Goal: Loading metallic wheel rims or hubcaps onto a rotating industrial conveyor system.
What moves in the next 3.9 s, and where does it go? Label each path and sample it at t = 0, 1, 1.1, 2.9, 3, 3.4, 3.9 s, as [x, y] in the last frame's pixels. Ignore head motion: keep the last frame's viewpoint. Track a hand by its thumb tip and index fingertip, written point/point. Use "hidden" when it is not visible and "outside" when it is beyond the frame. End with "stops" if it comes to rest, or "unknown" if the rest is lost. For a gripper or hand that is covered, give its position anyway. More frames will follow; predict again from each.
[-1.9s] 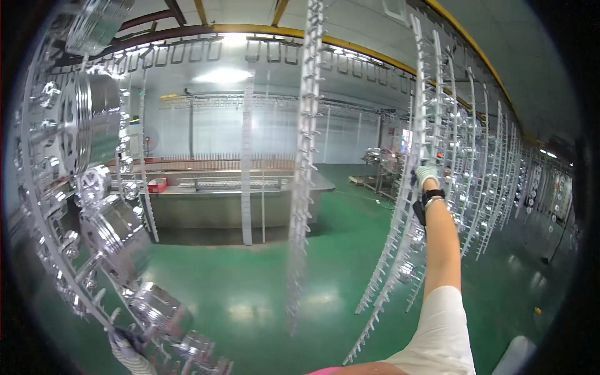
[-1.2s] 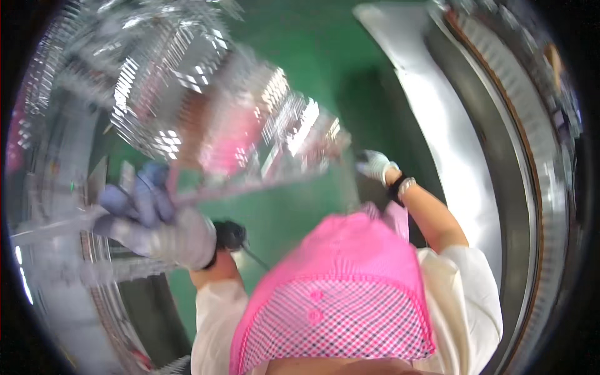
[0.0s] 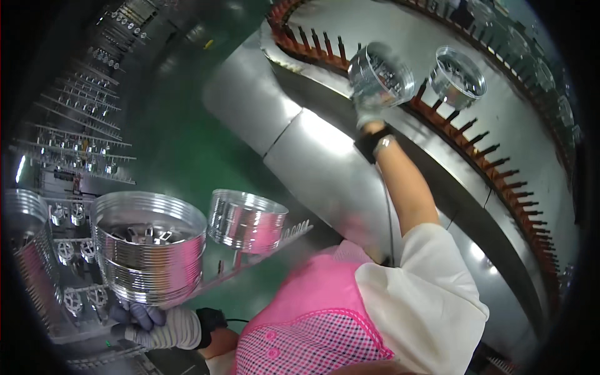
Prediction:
grey pegged hanging rack: [173, 302] [165, 234] [170, 227] [111, 209] [110, 227] [126, 236] [146, 294]
chrome wheel rim: [382, 75] [372, 19] [380, 20] outside stops
chrome wheel rim: [247, 221] [208, 185] [215, 180] [400, 117] [481, 99] [480, 63] [456, 43]
chrome wheel rim: [150, 246] [120, 208] [124, 199] [250, 140] [220, 157] [216, 170] [241, 183]
chrome wheel rim: hidden hidden hidden hidden hidden [49, 140] [39, 264]
left hand: [125, 325]/[129, 318] [91, 250]/[89, 231] [91, 245]/[89, 226] [122, 205]/[151, 210] [116, 215]/[143, 220] [123, 239]/[152, 227] [147, 294]/[178, 291]
right hand: [360, 103]/[359, 93] [399, 47]/[407, 48] [400, 47]/[407, 48] [367, 136]/[362, 140] [448, 95]/[441, 93] [444, 59]/[443, 60] [420, 81]/[430, 75]

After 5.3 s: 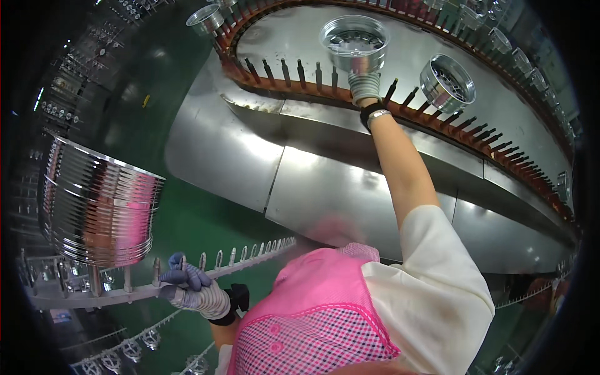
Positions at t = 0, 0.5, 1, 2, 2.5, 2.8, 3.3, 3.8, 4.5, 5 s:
grey pegged hanging rack: [155, 291] [200, 249] [371, 240] [411, 351] [488, 361] [520, 338] hidden hidden hidden hidden
chrome wheel rim: [355, 44] [397, 40] [397, 40] [397, 40] [397, 40] hidden hidden hidden hidden hidden
chrome wheel rim: [101, 202] [235, 106] [461, 228] [499, 104] [499, 108] [499, 108] [499, 108] [499, 108] hidden hidden
chrome wheel rim: hidden hidden [518, 224] [493, 272] [537, 325] [539, 294] [574, 211] [569, 199] [575, 213] [575, 213]
chrome wheel rim: hidden hidden [463, 38] [412, 295] [536, 283] [550, 280] [555, 283] [546, 304] hidden hidden
left hand: [162, 291]/[182, 273] [238, 254]/[242, 232] [404, 278]/[373, 232] [428, 329]/[417, 316] [498, 350]/[492, 334] [520, 337]/[518, 322] unknown
right hand: [354, 70]/[359, 71] [343, 117]/[344, 108] [365, 209]/[358, 218] [467, 99]/[477, 93] [469, 325]/[459, 316] [507, 277]/[503, 280] [566, 203]/[562, 201] [557, 201]/[559, 197] [547, 268]/[549, 261] unknown

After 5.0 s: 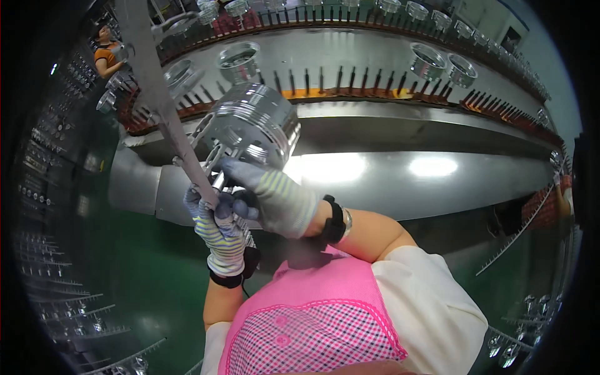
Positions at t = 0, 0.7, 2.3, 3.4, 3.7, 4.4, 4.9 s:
grey pegged hanging rack: [199, 178] [301, 209] [500, 368] hidden hidden hidden hidden
chrome wheel rim: [248, 131] [492, 114] hidden hidden hidden hidden hidden
chrome wheel rim: hidden hidden hidden hidden [538, 308] [549, 303] [547, 288]
chrome wheel rim: hidden hidden hidden [530, 309] [529, 323] [531, 322] [539, 301]
left hand: [220, 202]/[208, 178] [309, 203]/[296, 195] [511, 353]/[492, 352] unknown
right hand: [231, 160]/[219, 171] [478, 104]/[473, 105] [390, 252]/[368, 247] unknown

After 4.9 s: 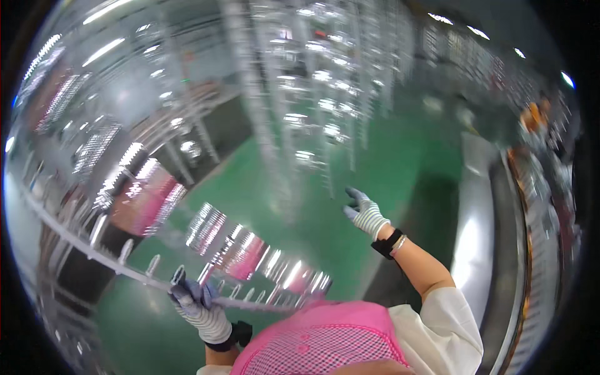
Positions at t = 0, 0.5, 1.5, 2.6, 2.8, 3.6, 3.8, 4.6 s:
grey pegged hanging rack: [155, 281] [450, 187] [519, 177] [535, 188] [536, 187] [529, 256] [500, 291] hidden
chrome wheel rim: [311, 282] [474, 245] [557, 221] [557, 221] [557, 221] [557, 221] [557, 221] hidden
chrome wheel rim: [284, 270] [500, 207] [556, 282] [556, 262] stops
chrome wheel rim: [240, 253] [339, 254] [487, 228] [519, 262] hidden hidden hidden hidden
chrome wheel rim: [145, 197] [420, 139] [482, 154] [518, 201] [496, 202] [510, 260] [496, 338] hidden
chrome wheel rim: [84, 150] [272, 64] [543, 107] [565, 122] [573, 133] [561, 146] [525, 269] hidden
chrome wheel rim: [52, 94] hidden hidden hidden hidden hidden [521, 57] [455, 320]
left hand: [176, 290]/[184, 270] [436, 142]/[438, 149] [515, 137]/[525, 145] [537, 186]/[535, 187] [536, 188]/[532, 206] [529, 271]/[528, 253] [498, 318]/[499, 300] unknown
right hand: [347, 210]/[349, 192] [447, 254]/[449, 255] [547, 274]/[543, 277] [506, 260]/[502, 259] [545, 311]/[542, 310] [490, 321]/[500, 302] [498, 340]/[487, 335] unknown

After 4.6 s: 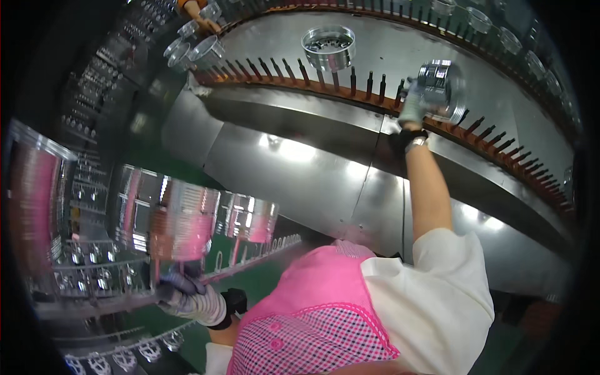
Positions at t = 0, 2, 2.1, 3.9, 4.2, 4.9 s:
grey pegged hanging rack: [155, 295] [258, 334] [255, 334] hidden hidden hidden
chrome wheel rim: [442, 91] [439, 60] [439, 60] hidden hidden hidden
chrome wheel rim: [249, 218] [492, 97] [492, 97] hidden hidden hidden
chrome wheel rim: [167, 216] [310, 217] [318, 218] hidden hidden hidden
chrome wheel rim: [37, 202] [237, 220] [253, 217] hidden hidden hidden
left hand: [157, 288]/[187, 290] [322, 320]/[308, 300] [330, 318]/[315, 296] unknown
right hand: [405, 82]/[400, 82] [411, 221]/[408, 207] [381, 269]/[376, 249] [559, 256]/[558, 253] unknown

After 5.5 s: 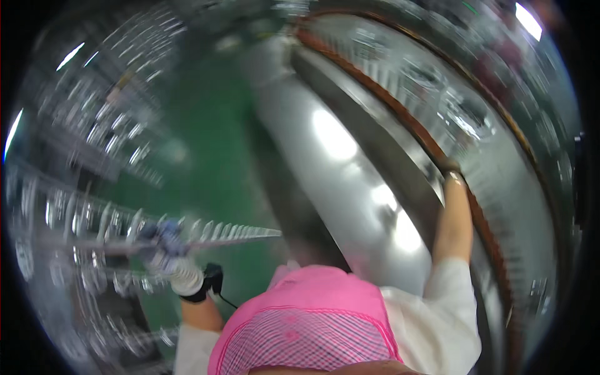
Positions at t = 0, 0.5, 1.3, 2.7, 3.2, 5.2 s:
grey pegged hanging rack: [155, 246] [116, 234] [87, 350] outside hidden hidden
grey pegged hanging rack: hidden hidden hidden hidden [96, 281] [99, 234]
chrome wheel rim: hidden hidden hidden hidden [151, 286] [316, 85]
chrome wheel rim: hidden hidden hidden hidden [70, 277] [57, 181]
left hand: [162, 232]/[156, 218] [112, 242]/[123, 222] unknown
right hand: [451, 152]/[462, 143] [399, 132]/[415, 121] [187, 329]/[179, 328] [127, 349]/[110, 340] [232, 185]/[234, 181] [373, 151]/[389, 146]

